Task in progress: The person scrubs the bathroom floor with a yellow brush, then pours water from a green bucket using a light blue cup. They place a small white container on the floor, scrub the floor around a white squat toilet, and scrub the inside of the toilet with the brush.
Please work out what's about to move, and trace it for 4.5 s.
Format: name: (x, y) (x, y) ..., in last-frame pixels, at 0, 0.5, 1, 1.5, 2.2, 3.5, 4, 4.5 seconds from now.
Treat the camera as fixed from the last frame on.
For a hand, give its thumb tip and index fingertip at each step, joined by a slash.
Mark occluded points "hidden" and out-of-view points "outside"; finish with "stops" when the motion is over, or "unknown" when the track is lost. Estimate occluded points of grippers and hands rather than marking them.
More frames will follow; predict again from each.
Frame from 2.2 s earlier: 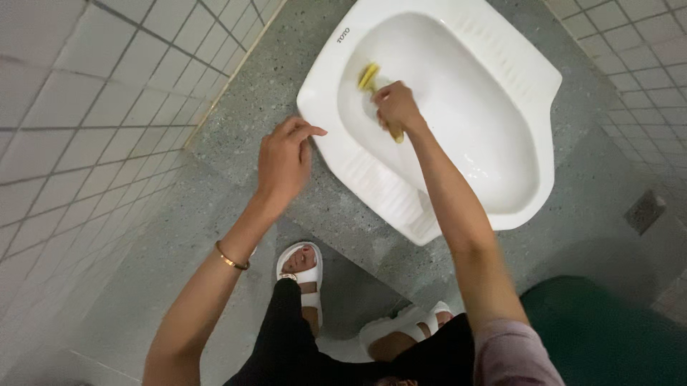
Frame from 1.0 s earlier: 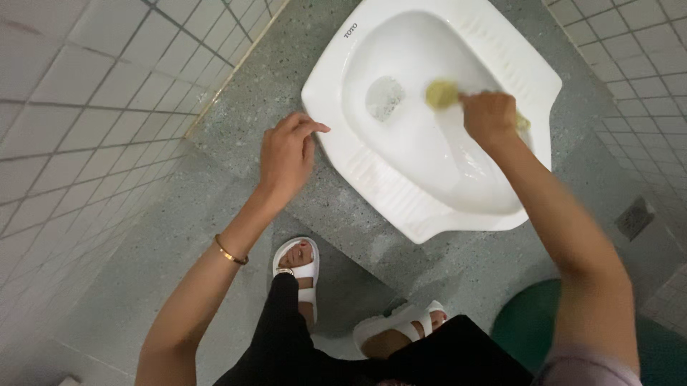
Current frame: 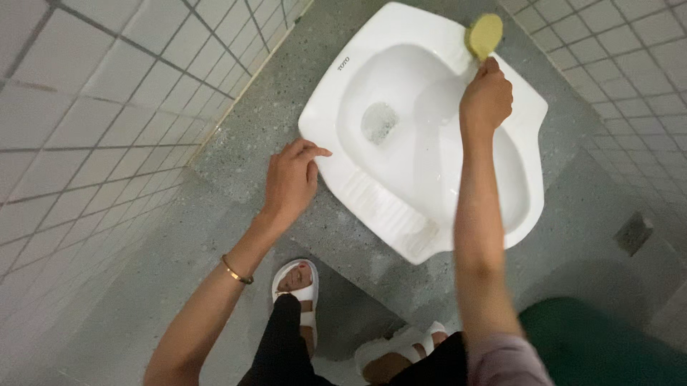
yellow scrub brush: (485, 51) (360, 59) (273, 108) (284, 119) (265, 139) (291, 124) (281, 189) (332, 204)
small white container: hidden (249, 263) (249, 263) (249, 263) (251, 256) (198, 245) (205, 237) (195, 242)
left hand: (312, 161)/(326, 154) (288, 172)/(304, 162) (231, 222)/(240, 209) (230, 284)/(223, 254) (258, 263)/(246, 246) (208, 251)/(187, 238) (211, 243)/(194, 230) (209, 247)/(184, 227)
right hand: (484, 67)/(481, 66) (372, 68)/(375, 71) (303, 88)/(308, 88) (292, 138)/(292, 132) (268, 143)/(271, 140) (301, 147)/(305, 144) (304, 203)/(290, 181) (337, 216)/(335, 200)

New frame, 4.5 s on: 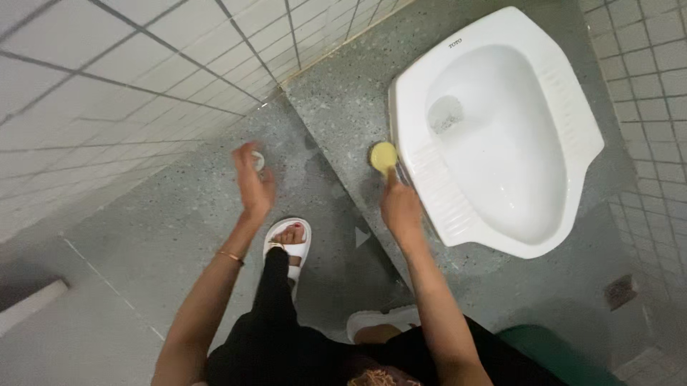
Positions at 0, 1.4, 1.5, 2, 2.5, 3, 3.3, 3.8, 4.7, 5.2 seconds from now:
yellow scrub brush: (388, 168) (353, 190) (356, 202) (349, 190) (343, 181) (338, 173) (303, 104) (350, 167) (427, 244) (411, 225)
left hand: (266, 169)/(255, 141) (318, 138)/(326, 116) (317, 137)/(325, 116) (293, 129)/(299, 106) (278, 130)/(282, 104) (271, 126)/(274, 100) (276, 128)/(279, 102) (295, 130)/(304, 105) (335, 134)/(348, 111) (336, 134)/(350, 114)
right hand: (390, 181)/(391, 167) (360, 215)/(364, 185) (364, 230)/(368, 198) (360, 208)/(359, 180) (355, 203)/(351, 173) (350, 195)/(348, 169) (315, 127)/(316, 106) (358, 190)/(361, 166) (427, 254)/(427, 245) (414, 239)/(416, 219)

